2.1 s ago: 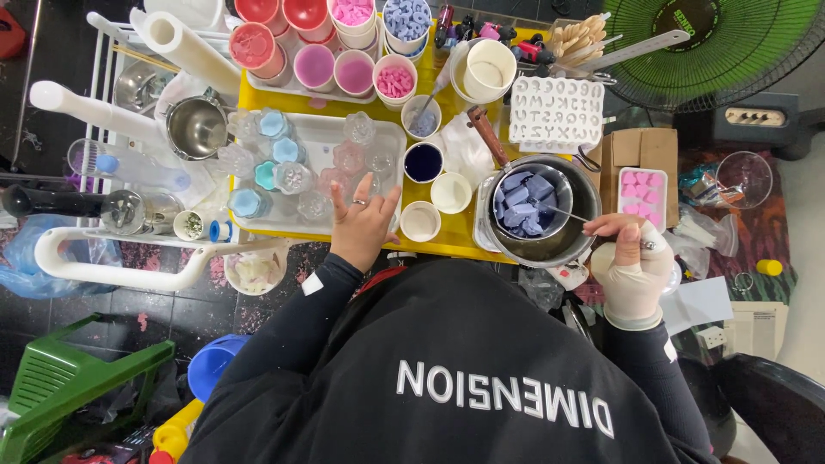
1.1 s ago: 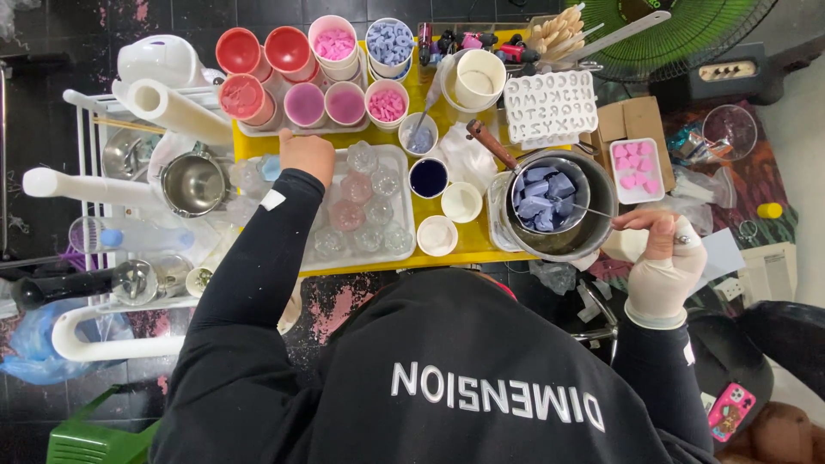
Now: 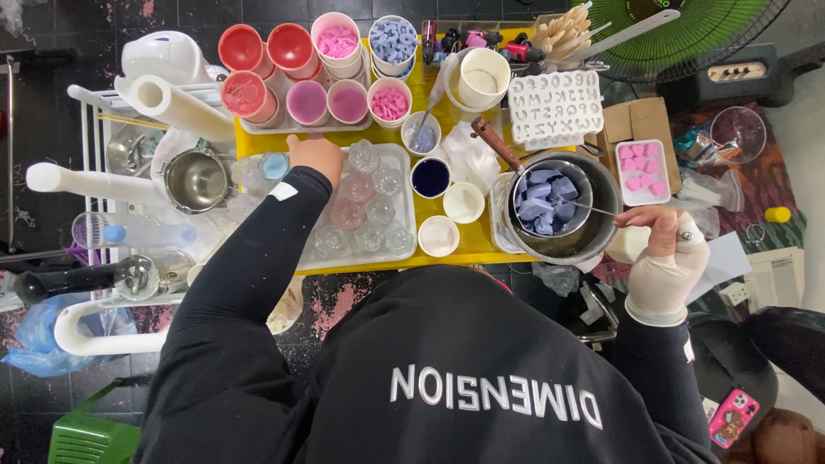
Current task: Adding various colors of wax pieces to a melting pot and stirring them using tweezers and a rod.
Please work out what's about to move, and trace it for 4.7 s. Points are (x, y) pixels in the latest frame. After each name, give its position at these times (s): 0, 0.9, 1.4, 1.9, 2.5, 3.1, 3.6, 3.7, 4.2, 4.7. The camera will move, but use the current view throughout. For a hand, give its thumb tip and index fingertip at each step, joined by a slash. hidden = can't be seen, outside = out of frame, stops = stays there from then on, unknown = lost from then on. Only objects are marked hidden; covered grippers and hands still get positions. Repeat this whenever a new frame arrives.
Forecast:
thin metal stirring rod: (603, 213) (606, 212) (620, 217) (628, 215) (628, 219) (630, 224) (626, 227) stops
left hand: (329, 160)/(332, 164) (322, 150)/(322, 148) (413, 168)/(411, 154) (556, 218)/(560, 202) (554, 215)/(570, 202) (564, 226)/(575, 218) (566, 233)/(572, 229) (565, 233)/(569, 227) (560, 223)/(574, 209) (563, 218)/(573, 209)
right hand: (671, 214)/(637, 230) (672, 212)/(639, 229) (674, 213)/(643, 224) (676, 235)/(648, 230) (670, 234)/(642, 233) (673, 236)/(643, 235) (662, 238)/(639, 239) stops

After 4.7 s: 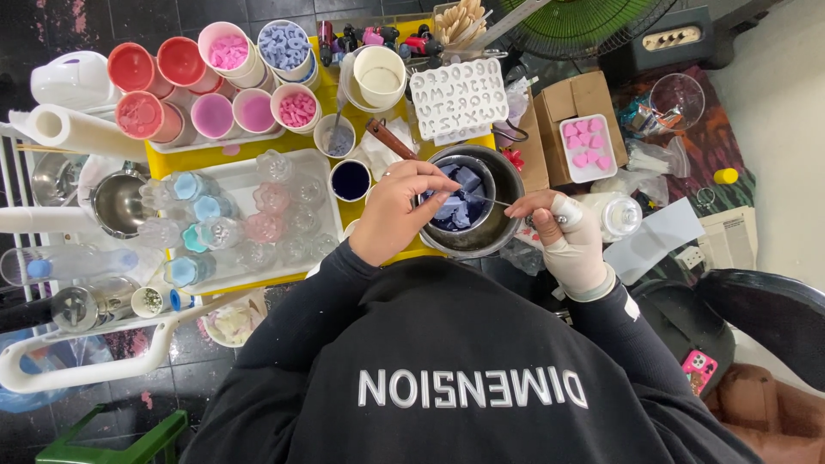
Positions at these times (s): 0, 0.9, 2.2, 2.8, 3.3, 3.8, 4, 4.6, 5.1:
thin metal stirring rod: (504, 204) (504, 201) (507, 203) (501, 205) (504, 204) (505, 206) (506, 196) (499, 205) (458, 220)
left hand: (444, 200)/(454, 189) (455, 223)/(444, 208) (430, 204)/(440, 187) (439, 218)/(436, 205) (420, 200)/(436, 184) (423, 234)/(414, 197) (413, 204)/(403, 173) (398, 172)/(409, 125) (395, 208)/(397, 150)
right hand: (533, 212)/(520, 216) (536, 209)/(522, 215) (547, 210)/(529, 215) (530, 209)/(516, 215) (542, 211)/(524, 216) (542, 224)/(522, 220) (554, 223)/(531, 212) (506, 220)/(505, 218) (473, 226)/(467, 228)

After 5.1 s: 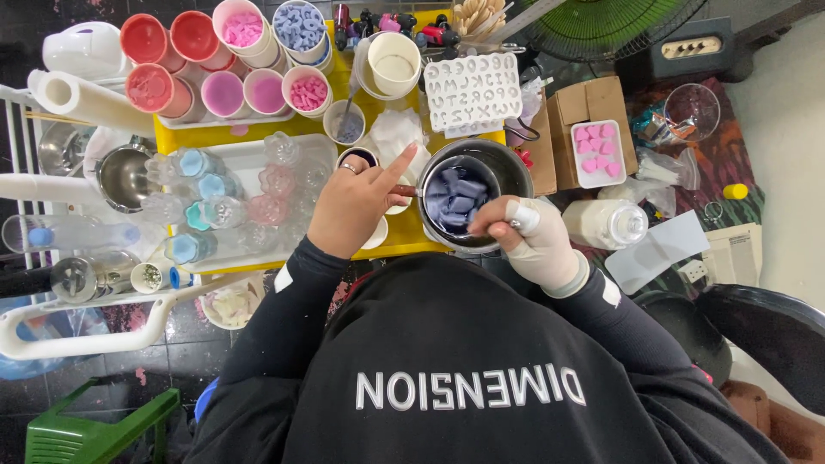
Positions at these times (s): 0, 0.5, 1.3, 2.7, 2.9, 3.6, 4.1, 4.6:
thin metal stirring rod: (472, 219) (485, 192) (448, 240) (451, 240) (480, 226) (492, 219) (481, 192) (483, 225)
left hand: (407, 203)/(415, 144) (404, 199)/(411, 147) (405, 198)/(404, 134) (406, 199)/(403, 130) (406, 200)/(401, 130) (397, 191)/(395, 145) (401, 196)/(401, 168) (345, 162)/(349, 149)
right hand: (488, 226)/(480, 227) (496, 190)/(491, 187) (443, 294)/(449, 279) (445, 274)/(450, 256) (491, 225)/(490, 223) (505, 221)/(500, 220) (501, 198)/(490, 191) (502, 233)/(494, 229)

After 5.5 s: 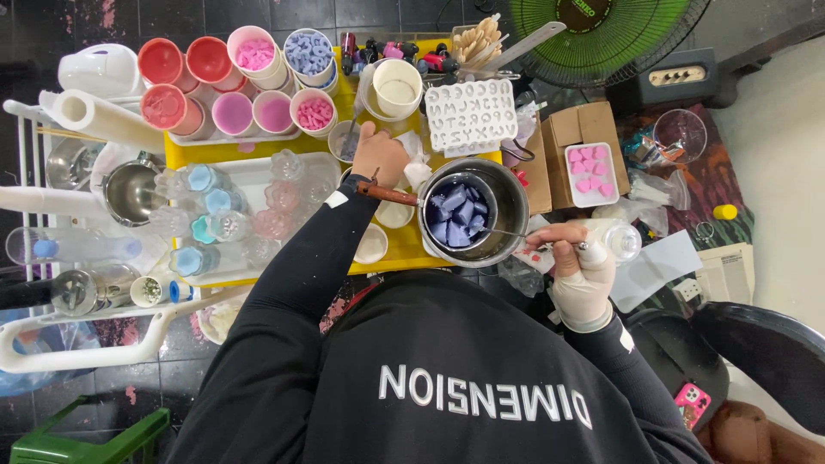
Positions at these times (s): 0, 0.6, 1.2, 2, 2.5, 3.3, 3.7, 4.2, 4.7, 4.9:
thin metal stirring rod: (513, 233) (524, 224) (504, 238) (492, 219) (486, 240) (497, 215) (461, 236) (496, 216) (482, 203) (494, 215)
left hand: (394, 157)/(395, 163) (394, 157)/(401, 161) (408, 165)/(400, 162) (348, 163)/(353, 165) (381, 187)/(386, 175) (343, 171)/(392, 185) (391, 209)/(395, 187) (398, 212)/(395, 194) stops
right hand: (558, 241)/(544, 237) (567, 242)/(557, 240) (519, 246)/(513, 239) (508, 229)/(502, 222) (509, 251)/(501, 245) (512, 218)/(505, 211) (474, 251)/(464, 248) (513, 230)/(502, 220) (500, 214)/(490, 206) (502, 230)/(501, 217)

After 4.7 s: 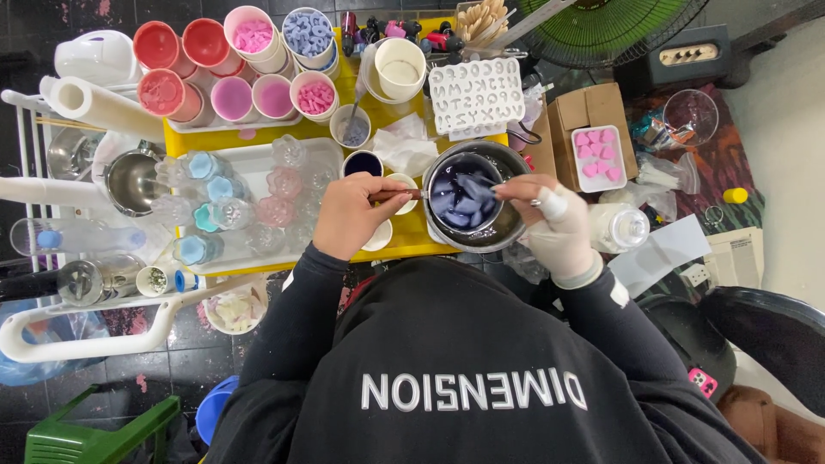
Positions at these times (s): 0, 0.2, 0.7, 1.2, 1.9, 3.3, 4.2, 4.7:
thin metal stirring rod: (494, 188) (505, 201) (490, 189) (466, 204) (463, 202) (469, 197) (494, 194) (468, 198)
right hand: (512, 200)/(503, 191) (514, 216)/(513, 202) (508, 204)/(495, 197) (487, 216)/(478, 214) (482, 216)/(471, 211) (480, 209)/(479, 203) (524, 210)/(500, 190) (524, 224)/(478, 198)

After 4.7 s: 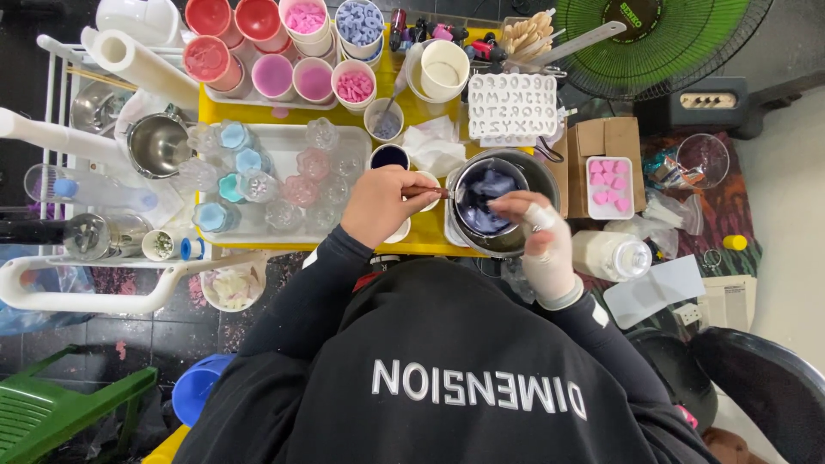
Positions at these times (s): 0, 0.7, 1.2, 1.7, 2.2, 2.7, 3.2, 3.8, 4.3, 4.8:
thin metal stirring rod: (490, 204) (483, 211) (507, 226) (526, 199) (543, 231) (539, 204) (554, 193) (549, 209) (536, 199) (535, 196)
right hand: (544, 237)/(498, 206) (522, 225)/(491, 226) (556, 224)/(522, 221) (581, 228)/(546, 208) (574, 225)/(555, 228) (555, 215)/(549, 208) (584, 200)/(591, 190) (577, 211)/(583, 198) (565, 196)/(565, 188) (560, 188)/(560, 180)

